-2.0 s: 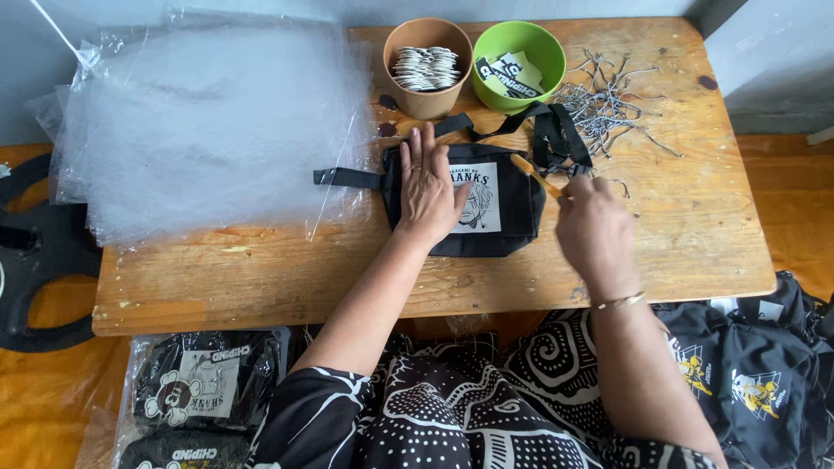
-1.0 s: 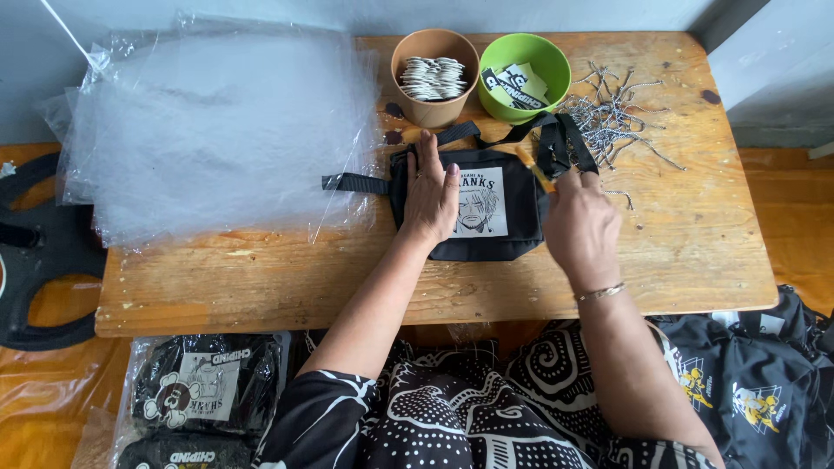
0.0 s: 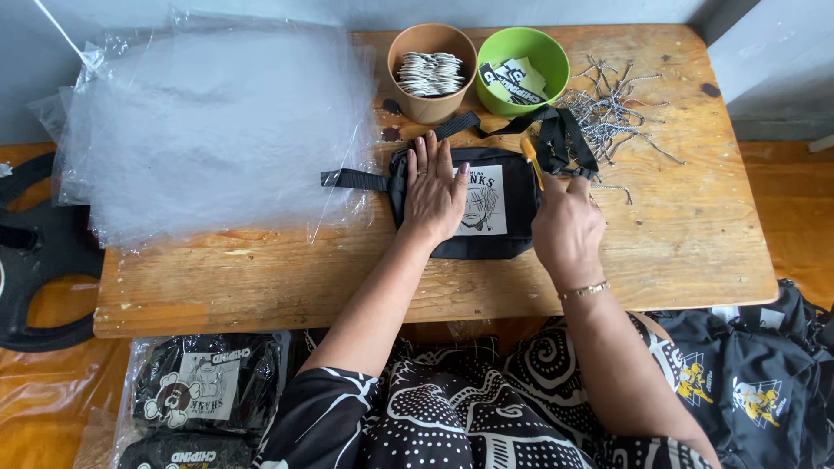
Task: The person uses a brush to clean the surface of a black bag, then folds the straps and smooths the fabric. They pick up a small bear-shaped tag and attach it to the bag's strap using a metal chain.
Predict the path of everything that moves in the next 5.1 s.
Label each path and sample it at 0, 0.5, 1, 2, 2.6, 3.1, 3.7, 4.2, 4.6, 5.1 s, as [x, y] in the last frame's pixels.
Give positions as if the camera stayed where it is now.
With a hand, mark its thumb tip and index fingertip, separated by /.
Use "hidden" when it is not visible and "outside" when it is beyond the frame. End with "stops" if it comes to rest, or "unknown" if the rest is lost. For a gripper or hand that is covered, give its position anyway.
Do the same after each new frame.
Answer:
black waist bag with white Shanks print: [468, 202] [467, 202] [470, 203] [470, 200] [468, 202] [464, 204] [470, 204] [462, 210] [475, 183] [492, 158]
orange toothbrush: [538, 175] [532, 180] [507, 203] hidden [461, 194] [509, 177] [514, 227] [543, 168] [609, 131] [615, 134]
left hand: [467, 168]/[443, 138] [462, 166]/[438, 135] [453, 160]/[448, 135] [447, 175]/[430, 142] [442, 174]/[423, 139] [428, 173]/[418, 137] [488, 204]/[464, 188] [501, 286]/[482, 201] [453, 204]/[479, 195] [442, 145]/[411, 118]
right hand: [548, 201]/[543, 180] [543, 203]/[534, 182] [516, 218]/[509, 202] [463, 246]/[453, 233] [474, 219]/[466, 201] [511, 200]/[514, 181] [530, 250]/[522, 232] [532, 206]/[542, 210] [558, 213]/[606, 131] [577, 168]/[579, 171]

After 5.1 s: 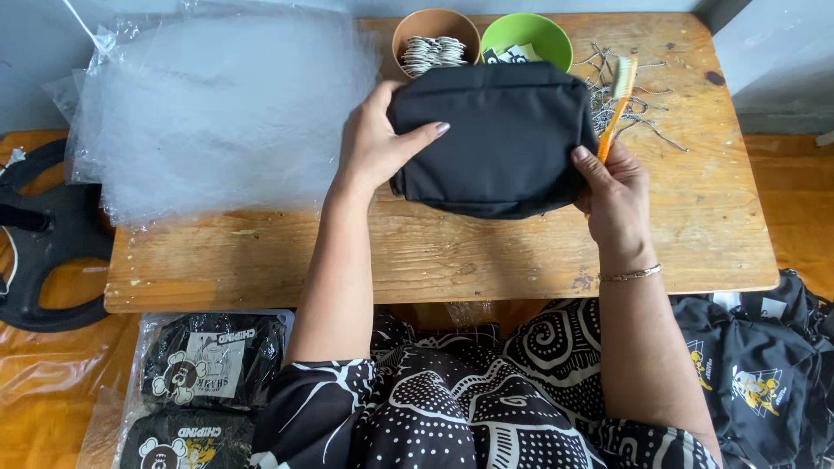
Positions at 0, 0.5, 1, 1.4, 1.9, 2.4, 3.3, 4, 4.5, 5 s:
black waist bag with white Shanks print: [493, 141] [484, 161] [478, 166] [473, 165] [470, 170] [467, 169] [474, 169] [470, 170] stops
orange toothbrush: [614, 117] [565, 145] [473, 169] [528, 144] [529, 140] [523, 141] [557, 148] [482, 205] [454, 170] [511, 145]
left hand: [443, 125]/[413, 100] [431, 153]/[405, 125] [486, 197]/[435, 150] [474, 199]/[425, 151] [473, 203]/[432, 160] [472, 202]/[435, 163] [461, 190]/[431, 152] [454, 186]/[424, 142] [456, 184]/[423, 136] [460, 184]/[431, 151]
right hand: [577, 151]/[579, 154] [548, 169]/[572, 152] [494, 185]/[485, 177] [541, 166]/[533, 154] [543, 157]/[532, 145] [540, 163]/[524, 147] [565, 160]/[553, 150] [502, 207]/[492, 208] [465, 184]/[456, 176] [534, 161]/[516, 153]

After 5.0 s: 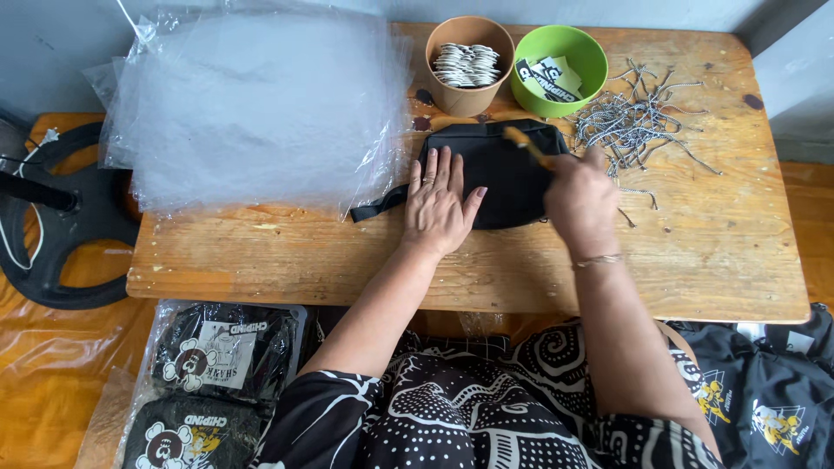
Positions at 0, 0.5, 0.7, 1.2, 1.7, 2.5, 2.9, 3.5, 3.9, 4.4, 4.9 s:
black waist bag with white Shanks print: [493, 175] [494, 172] [495, 171] [500, 176] [500, 179] [500, 175] [498, 174] [504, 177] [533, 156] [518, 199] [509, 212]
orange toothbrush: [540, 155] [565, 155] [487, 161] [494, 156] [520, 160] [504, 213] [564, 184] [563, 145] [649, 119] [614, 189] [551, 171]
left hand: [486, 192]/[458, 156] [486, 198]/[454, 159] [486, 199]/[457, 160] [490, 204]/[465, 164] [490, 203]/[463, 164] [489, 191]/[459, 151] [484, 192]/[458, 163] [482, 183]/[452, 163] [473, 173]/[414, 123] [450, 195]/[448, 187] [489, 180]/[484, 153]
right hand: [562, 173]/[544, 164] [585, 174]/[570, 163] [503, 188]/[491, 167] [510, 180]/[496, 165] [536, 183]/[521, 169] [515, 219]/[503, 217] [588, 196]/[573, 183] [551, 181]/[575, 151] [612, 163]/[638, 155] [611, 212]/[602, 208] [569, 193]/[563, 183]

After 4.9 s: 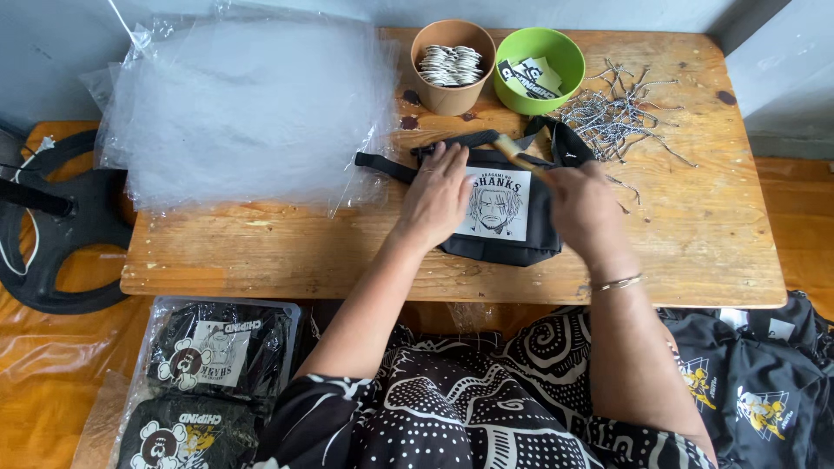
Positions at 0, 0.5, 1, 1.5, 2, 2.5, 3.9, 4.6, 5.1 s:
orange toothbrush: [534, 167] [568, 188] [565, 178] [584, 159] [588, 182] [559, 197] [557, 142] [495, 116] [534, 186]
left hand: [474, 175]/[469, 149] [489, 181]/[460, 146] [493, 183]/[452, 142] [483, 192]/[456, 154] [483, 186]/[468, 148] [482, 186]/[470, 147] [493, 176]/[466, 148] [496, 185]/[470, 151] [486, 192]/[480, 156]
right hand: [551, 187]/[546, 178] [588, 202]/[582, 196] [584, 196]/[572, 179] [597, 187]/[596, 169] [609, 200]/[603, 186] [576, 210]/[569, 194] [559, 162]/[571, 150] [505, 133]/[507, 121] [538, 207]/[556, 221]

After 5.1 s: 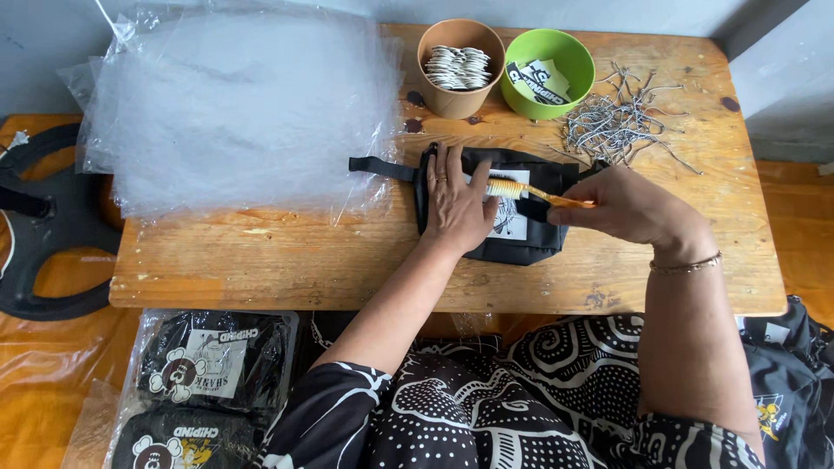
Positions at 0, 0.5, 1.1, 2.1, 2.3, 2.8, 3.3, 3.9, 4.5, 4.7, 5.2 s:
orange toothbrush: [547, 197] [504, 168] [539, 128] [517, 142] stops
left hand: [493, 198]/[488, 163] [486, 206]/[476, 190] [485, 203]/[476, 190] [482, 190]/[477, 152] [480, 197]/[478, 149] [483, 186]/[486, 163] [483, 162]/[480, 158] [482, 156]/[445, 130] [483, 160]/[478, 126] [486, 158]/[484, 124] [482, 163]/[478, 131]
right hand: [551, 218]/[568, 232] [508, 171]/[510, 166] [546, 136]/[538, 129] [561, 163]/[557, 152] [570, 154]/[559, 147] [520, 193]/[526, 140] [504, 160]/[498, 139] [503, 160]/[497, 138] [515, 151]/[514, 129] [515, 148]/[517, 126] [515, 140]/[516, 127]

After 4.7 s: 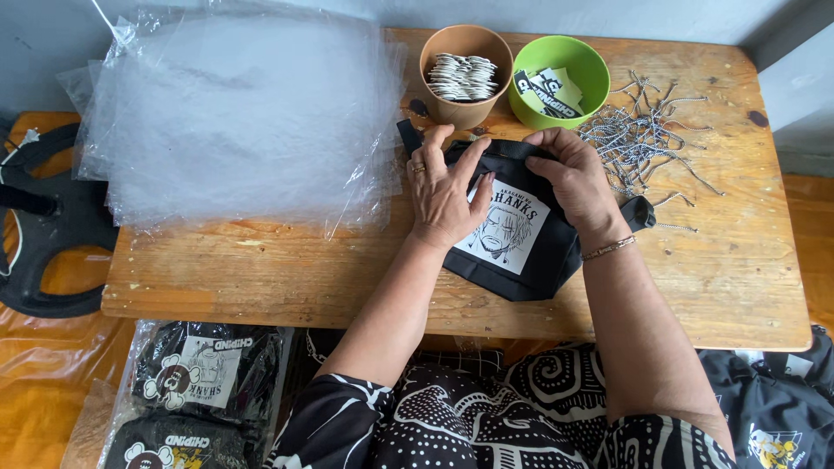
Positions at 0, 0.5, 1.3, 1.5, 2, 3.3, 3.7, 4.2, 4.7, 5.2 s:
black waist bag with white Shanks print: [504, 224] [502, 228] [506, 239] [500, 240] [506, 228] [513, 232] [519, 234] [518, 238] [501, 239] [496, 240]
left hand: [489, 175]/[487, 140] [485, 179]/[482, 146] [474, 175]/[474, 157] [467, 173]/[468, 155] [472, 160]/[472, 152] [459, 176]/[461, 169] [457, 190]/[459, 181] [481, 211]/[470, 198] [474, 208]/[469, 178] [485, 210]/[487, 188]
right hand: [521, 164]/[524, 141] [521, 155]/[523, 142] [531, 166]/[530, 156] [525, 165]/[537, 155] [498, 195]/[508, 182] [493, 199]/[489, 180] [500, 194]/[500, 189] [491, 197]/[491, 182] [506, 202]/[502, 185] [550, 179]/[538, 154]

